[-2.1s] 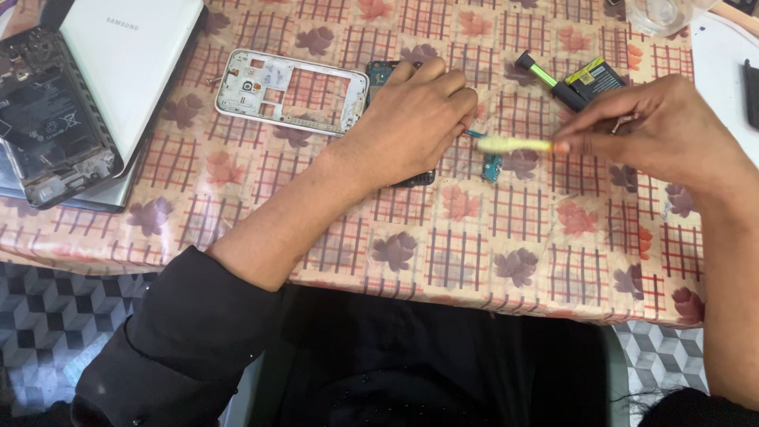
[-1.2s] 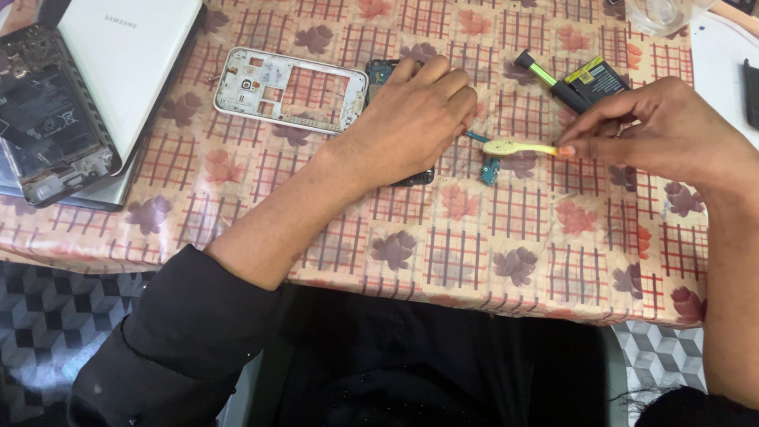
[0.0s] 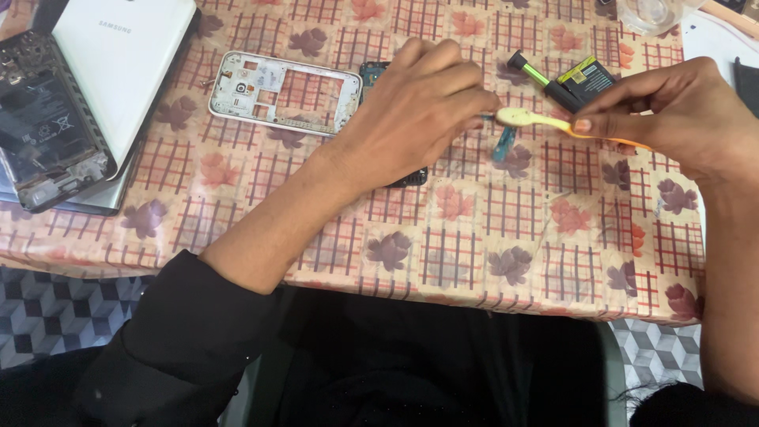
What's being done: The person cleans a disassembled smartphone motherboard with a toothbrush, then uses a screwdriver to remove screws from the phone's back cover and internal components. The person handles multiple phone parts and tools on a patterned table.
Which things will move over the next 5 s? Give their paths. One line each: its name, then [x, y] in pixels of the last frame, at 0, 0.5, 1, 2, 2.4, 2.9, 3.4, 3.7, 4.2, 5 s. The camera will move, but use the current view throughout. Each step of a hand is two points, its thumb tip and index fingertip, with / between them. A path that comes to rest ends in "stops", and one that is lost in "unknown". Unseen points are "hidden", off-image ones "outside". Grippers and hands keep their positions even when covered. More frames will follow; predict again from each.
yellow and orange toothbrush: [569, 127] [562, 147] [551, 139] [552, 138] [565, 147] [547, 153] [534, 174] [531, 147] [540, 130] [542, 131]
blue L-shaped circuit board: [508, 132] [486, 143] [480, 145] [478, 146] [465, 166] stops
left hand: [481, 124]/[488, 107] [463, 145]/[474, 139] [443, 143]/[455, 138] [444, 140]/[453, 138] [450, 140]/[459, 148] [452, 195]/[485, 105] [452, 197]/[511, 95] [453, 198]/[516, 91] [460, 203]/[520, 63] [461, 202]/[520, 65]
right hand: [581, 123]/[582, 109] [582, 146]/[576, 139] [568, 135]/[566, 125] [570, 136]/[570, 127] [581, 139]/[577, 133] [564, 149]/[557, 138] [553, 172]/[547, 162] [548, 149]/[546, 139] [559, 128]/[558, 116] [563, 129]/[560, 116]

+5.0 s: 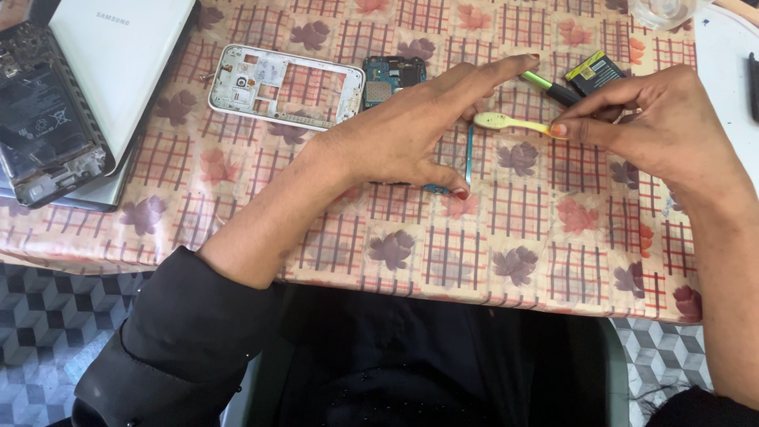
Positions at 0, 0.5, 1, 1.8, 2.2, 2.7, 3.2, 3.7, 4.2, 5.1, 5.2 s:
yellow and orange toothbrush: [548, 129] [544, 129] [539, 129] [535, 133] [544, 133] [560, 110] [569, 120] [543, 149] [543, 154] [558, 187] [560, 172]
blue L-shaped circuit board: [468, 160] [468, 158] [469, 159] [467, 160] [468, 159] [470, 165] [467, 157] [473, 171] [483, 145] [485, 148] [484, 138]
left hand: [465, 200]/[528, 61] [463, 201]/[528, 60] [463, 199]/[528, 58] [459, 198]/[526, 60] [455, 191]/[521, 69] [457, 214]/[512, 93] [456, 129]/[502, 77] [460, 149]/[489, 125] [455, 143]/[459, 129] [455, 142]/[453, 129] [453, 125]/[456, 120]
right hand: [570, 127]/[567, 114] [561, 129]/[561, 117] [558, 128]/[557, 115] [550, 129]/[550, 119] [557, 133]/[558, 120] [567, 109]/[570, 95] [579, 116]/[577, 107] [554, 147]/[550, 132] [562, 151]/[556, 143] [576, 179]/[571, 173] [575, 165]/[559, 156]

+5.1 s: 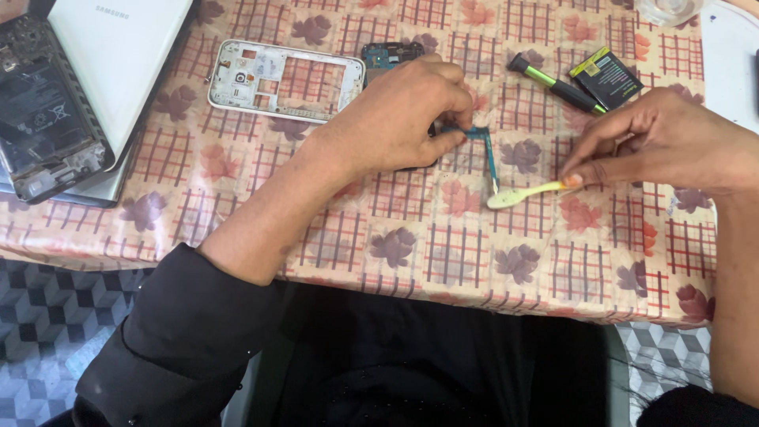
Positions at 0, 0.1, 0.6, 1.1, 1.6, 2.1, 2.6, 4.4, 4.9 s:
yellow and orange toothbrush: [562, 185] [564, 170] [540, 94] [533, 118] stops
blue L-shaped circuit board: [489, 145] [488, 135] [483, 76] [508, 97] [508, 137] [474, 188] [481, 191] [473, 196] [473, 196]
white phone housing frame: [287, 82] [287, 82] [287, 82] [287, 82] [287, 82] [287, 82] [287, 82] [421, 35] [480, 103]
black phone body with motherboard: [398, 106] [398, 106] [398, 106] [398, 106] [398, 106] [436, 143] [449, 149] [443, 148] [443, 148]
left hand: [458, 139]/[456, 126] [456, 121]/[459, 117] [450, 82]/[461, 68] [471, 99]/[478, 76] [397, 57]/[388, 29] [426, 107]/[424, 74] [435, 115]/[472, 105] [404, 94]/outside [430, 79]/[481, 52]
right hand: [580, 177]/[575, 171] [580, 162]/[563, 154] [553, 109]/[533, 77] [511, 145]/[522, 91] [527, 132]/[525, 125] [491, 200]/[486, 195] [492, 208]/[494, 199] [489, 166]/[502, 123] [523, 157]/[534, 121]

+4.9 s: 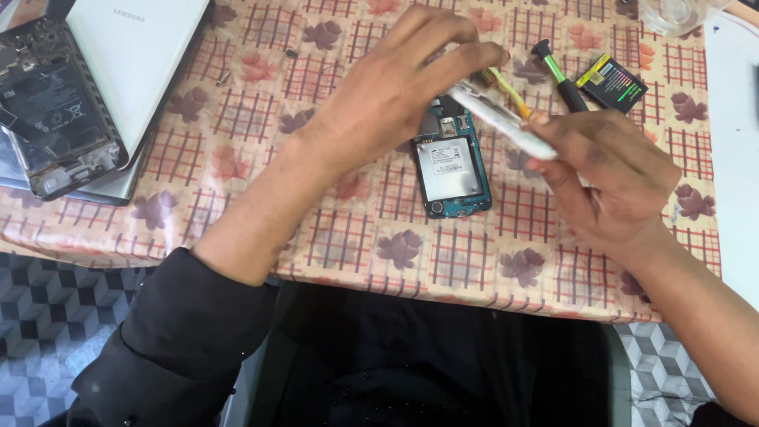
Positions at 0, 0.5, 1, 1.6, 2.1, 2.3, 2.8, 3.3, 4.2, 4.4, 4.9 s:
white phone housing frame: [486, 109] [450, 136] [449, 145] [455, 146] [491, 120] [503, 121] [518, 137] [503, 128] [565, 23] [552, 30] [551, 51]
black phone body with motherboard: [448, 151] [448, 151] [448, 151] [453, 153] [492, 123] [502, 122] [517, 137] [502, 129] [557, 65] [544, 74] [541, 80]
left hand: [436, 84]/[488, 58] [400, 112]/[460, 71] [406, 108]/[458, 70] [411, 118]/[453, 82] [445, 122]/[463, 79] [448, 118]/[468, 80] [462, 124]/[463, 106] [446, 103]/[468, 75] [456, 38]/[468, 30] [447, 41]/[448, 38] [458, 53]/[457, 37]
right hand: [528, 162]/[539, 127] [484, 220]/[463, 184] [478, 230]/[463, 196] [478, 217]/[478, 195] [544, 149]/[548, 124] [532, 149]/[561, 116] [592, 142]/[583, 133] [525, 153]/[544, 126] [602, 103]/[579, 119] [587, 111]/[559, 129] [575, 115]/[563, 106]

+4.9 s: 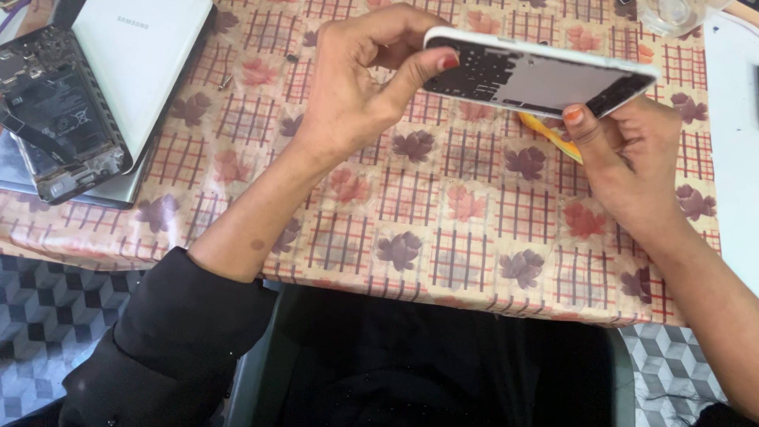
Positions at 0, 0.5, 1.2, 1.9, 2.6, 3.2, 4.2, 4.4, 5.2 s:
white phone housing frame: [542, 51] [517, 101] [530, 73] [480, 127] [456, 153] [456, 162] [455, 164] [456, 168] [459, 182]
black phone body with motherboard: [534, 79] [517, 105] [523, 92] [480, 129] [458, 163] [455, 168] [454, 169] [454, 173] [455, 187]
green and black screwdriver: [567, 92] [567, 92] [567, 92] [567, 92] [572, 93] [649, 75] [598, 120] [605, 113] [562, 105]
left hand: [451, 55]/[449, 39] [472, 98]/[458, 87] [452, 76]/[462, 56] [431, 47]/[470, 42] [445, 105]/[466, 64] [451, 119]/[472, 90] [448, 139]/[474, 107] [444, 144]/[471, 112] [457, 160]/[481, 135]
right hand: [570, 114]/[559, 105] [556, 113]/[558, 106] [559, 114]/[582, 103] [486, 195]/[519, 169] [572, 122]/[595, 81] [624, 115]/outside [592, 156]/[635, 56] [588, 149]/[649, 51] [559, 116]/[627, 53]

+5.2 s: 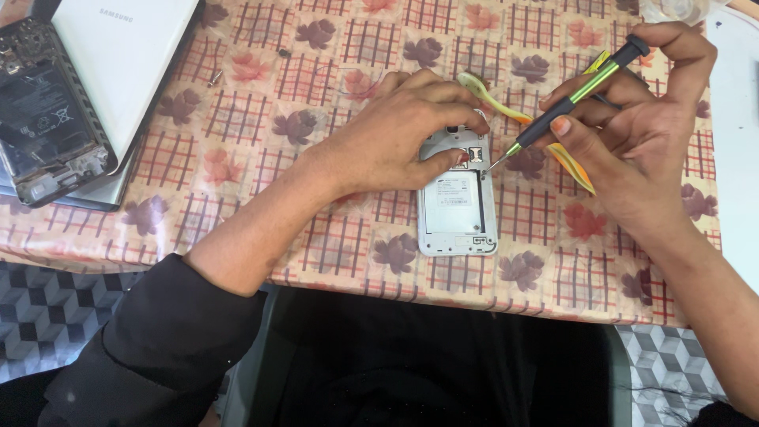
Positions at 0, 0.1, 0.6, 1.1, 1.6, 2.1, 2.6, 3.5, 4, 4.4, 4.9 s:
green and black screwdriver: [565, 107] [565, 107] [565, 108] [564, 108] [570, 108] [574, 111] [570, 113] [561, 121] [531, 136] [497, 119] [553, 120]
left hand: [455, 161]/[479, 135] [455, 161]/[479, 135] [457, 164]/[479, 143] [467, 191]/[479, 185] [470, 196]/[476, 182] [472, 194]/[473, 179] [472, 197]/[473, 182] [467, 175]/[475, 167] [465, 175]/[473, 164] [466, 176]/[478, 163] [461, 172]/[473, 163]
right hand: [559, 117]/[630, 53] [559, 117]/[630, 53] [558, 121]/[631, 54] [558, 125]/[628, 60] [561, 122]/[647, 59] [565, 120]/[659, 57] [562, 129]/[658, 60] [553, 140]/[614, 87] [530, 148]/[581, 90] [506, 131]/[539, 41] [525, 124]/[613, 55]

